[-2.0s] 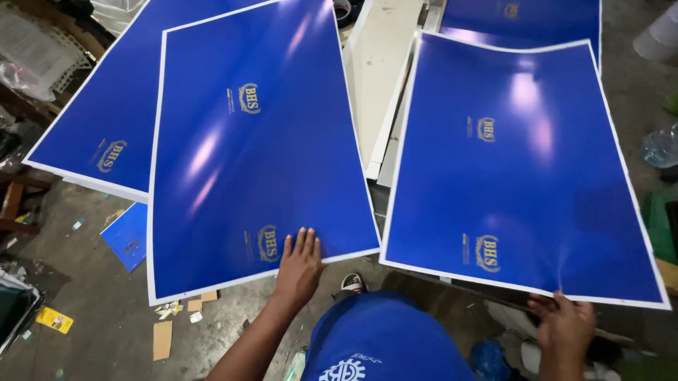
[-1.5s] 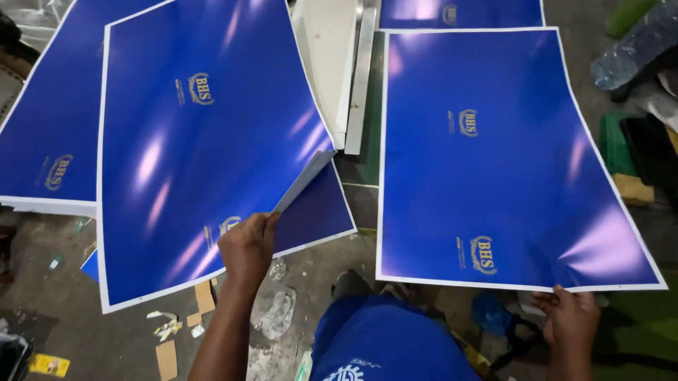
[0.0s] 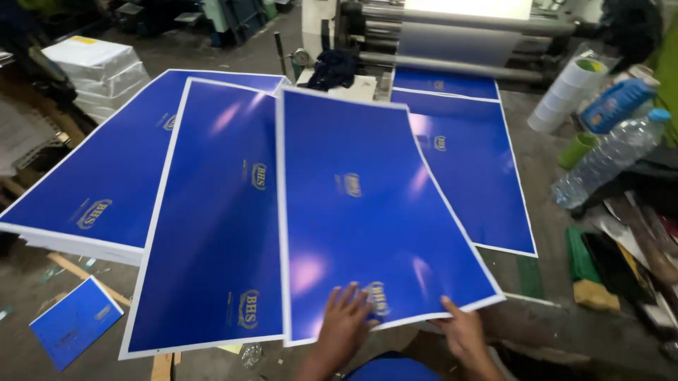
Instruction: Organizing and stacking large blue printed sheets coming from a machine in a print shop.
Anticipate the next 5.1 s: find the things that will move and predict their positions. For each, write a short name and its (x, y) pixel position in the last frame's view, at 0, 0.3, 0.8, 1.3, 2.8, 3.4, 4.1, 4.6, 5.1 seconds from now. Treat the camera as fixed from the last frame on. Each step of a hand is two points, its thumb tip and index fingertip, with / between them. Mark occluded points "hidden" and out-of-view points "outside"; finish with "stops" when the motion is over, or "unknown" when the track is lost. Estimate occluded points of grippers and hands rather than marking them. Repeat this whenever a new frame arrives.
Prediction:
large blue printed sheet: (366, 212) (444, 207) (466, 194) (470, 184) (508, 161) (453, 78) stops
large blue printed sheet: (217, 222) (262, 207) (254, 176) (313, 171) (345, 179) (404, 167) (449, 186) (477, 206) (481, 216)
large blue printed sheet: hidden hidden hidden hidden hidden (324, 155) (324, 155) (320, 164) (295, 139)
left hand: (377, 326)/(373, 304) (316, 349)/(313, 289) (279, 255)/(275, 253) (311, 277)/(316, 266) (325, 293)/(333, 280) (372, 266)/(384, 248) (361, 295)/(356, 261) (322, 292)/(322, 263) (252, 207)/(253, 216)
right hand: (444, 300)/(449, 289) (514, 284)/(519, 276) (539, 295)/(546, 284) (534, 328)/(546, 319) (498, 264)/(496, 259) (477, 261)/(469, 258) (479, 298)/(481, 292) (533, 333)/(541, 326) (546, 343)/(551, 336)

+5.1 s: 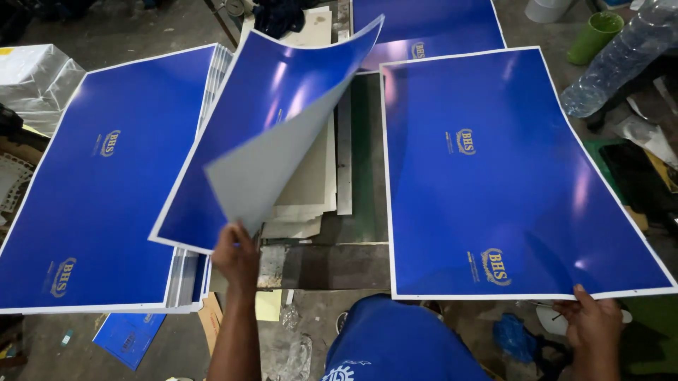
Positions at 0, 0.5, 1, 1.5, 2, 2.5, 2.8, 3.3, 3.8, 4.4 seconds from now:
large blue printed sheet: (498, 180) (496, 155) (476, 118) (480, 78) (438, 4) stops
large blue printed sheet: (260, 138) (279, 136) (308, 135) (370, 132) (418, 137) (440, 154) (469, 155) (477, 158) (459, 138) (430, 11)
large blue printed sheet: (106, 175) (106, 175) (106, 175) (106, 175) (106, 175) (119, 176) (121, 179) (124, 193) (175, 207) (240, 207)
left hand: (237, 223)/(241, 231) (241, 221)/(255, 230) (267, 229)/(281, 233) (345, 232)/(346, 235) (443, 250)/(439, 237) (212, 256)/(165, 263) (196, 266)/(177, 275) (201, 244)/(202, 259) (287, 245)/(282, 251) (373, 233)/(368, 228)
right hand: (578, 286)/(582, 275) (547, 265)/(548, 261) (517, 211)/(514, 209) (505, 164)/(496, 170) (456, 230)/(447, 235) (548, 222)/(547, 208) (563, 236)/(565, 219) (577, 264)/(583, 251) (537, 235)/(537, 231) (442, 230)/(427, 229)

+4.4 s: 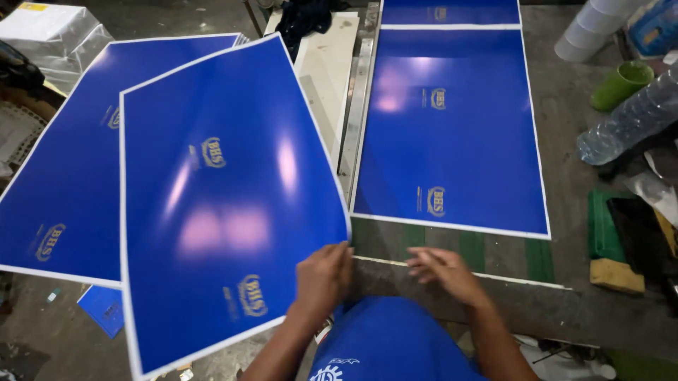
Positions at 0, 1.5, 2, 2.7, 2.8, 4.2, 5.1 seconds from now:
large blue printed sheet: (228, 201) (457, 198) (476, 198) (460, 166) (459, 164) (427, 44) (427, 44)
large blue printed sheet: (74, 169) (122, 157) (114, 147) (130, 176) (135, 178) (237, 183) (417, 188)
large blue printed sheet: hidden hidden hidden (139, 54) (139, 54) (139, 54) (76, 166)
left hand: (348, 249)/(345, 244) (163, 265)/(124, 266) (141, 254)/(126, 261) (198, 244)/(194, 253) (203, 245)/(198, 254) (390, 223)/(385, 219) (160, 268)/(114, 265)
right hand: (424, 254)/(411, 250) (558, 317)/(561, 313) (567, 322)/(573, 311) (539, 279)/(543, 271) (541, 272)/(545, 266) (382, 268)/(374, 253) (527, 271)/(525, 270)

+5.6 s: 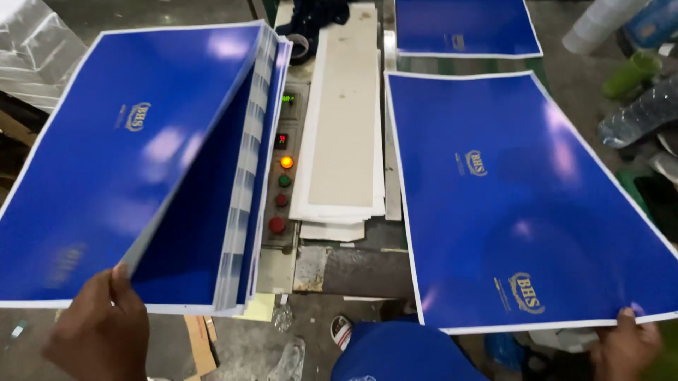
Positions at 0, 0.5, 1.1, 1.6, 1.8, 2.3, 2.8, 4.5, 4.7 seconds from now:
large blue printed sheet: (514, 201) (531, 160) (538, 101) (530, 50) (501, 42) (501, 42) (501, 42) (501, 42) hidden
large blue printed sheet: (122, 159) (194, 164) (254, 164) (280, 159) (317, 178) (341, 208) (351, 186) (554, 42) (554, 42)
large blue printed sheet: (196, 222) (196, 222) (196, 222) (196, 222) (196, 222) (196, 222) (196, 222) hidden (306, 134)
left hand: (125, 270)/(119, 288) (264, 235)/(258, 239) (325, 215)/(317, 219) (343, 244)/(334, 239) (378, 240)/(371, 236) (463, 223)/(450, 212) (203, 264)/(178, 252) unknown
right hand: (620, 312)/(621, 303) (589, 271)/(584, 267) (543, 195)/(543, 189) (531, 135)/(520, 135) (491, 180)/(484, 174) (416, 256)/(407, 246) (443, 242)/(440, 232) (507, 166)/(503, 163) (471, 189)/(466, 183)

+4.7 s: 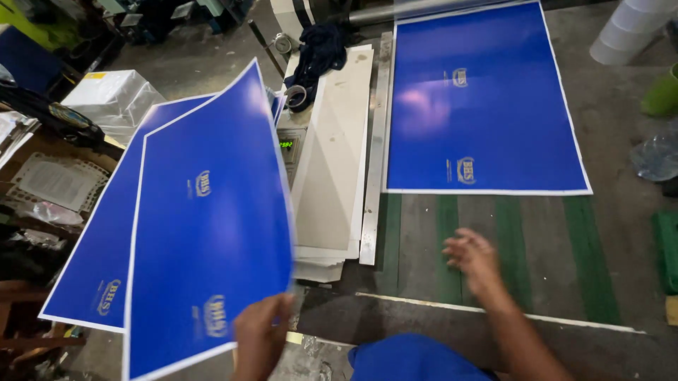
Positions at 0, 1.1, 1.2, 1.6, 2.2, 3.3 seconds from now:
large blue printed sheet: (207, 222) (445, 211) (471, 214) (501, 227) (487, 183) (442, 130)
large blue printed sheet: (95, 249) (132, 222) (136, 216) (123, 209) (196, 232) (276, 248)
left hand: (288, 300)/(284, 299) (203, 319)/(167, 314) (194, 316)/(169, 314) (193, 298)/(188, 297) (268, 294)/(266, 294) (398, 324)/(396, 296)
right hand: (462, 241)/(460, 232) (547, 320)/(551, 313) (573, 333)/(578, 324) (604, 363)/(605, 353) (557, 295)/(559, 292) (408, 326)/(409, 309)

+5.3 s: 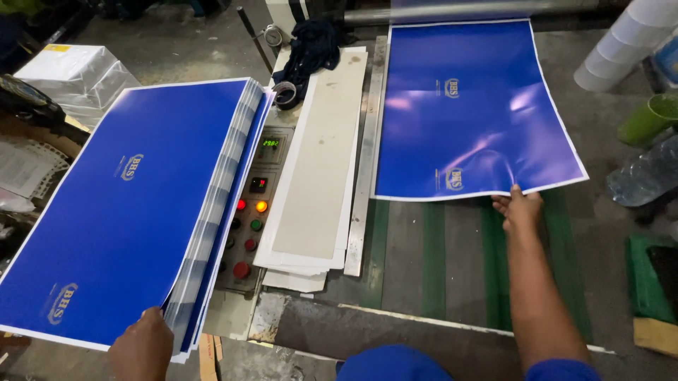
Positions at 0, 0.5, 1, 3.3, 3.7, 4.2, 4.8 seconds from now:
large blue printed sheet: (471, 111) (458, 76) (460, 72) hidden hidden hidden hidden
large blue printed sheet: hidden (126, 202) (138, 213) (447, 105) stops
large blue printed sheet: hidden hidden hidden (100, 222) (196, 252) (288, 240) (487, 222)
right hand: (515, 185)/(513, 180) (497, 118)/(496, 113) (447, 204)/(449, 197) (488, 228)/(493, 219) (359, 328)/(353, 304) (427, 316)/(423, 308) (593, 355)/(596, 343)

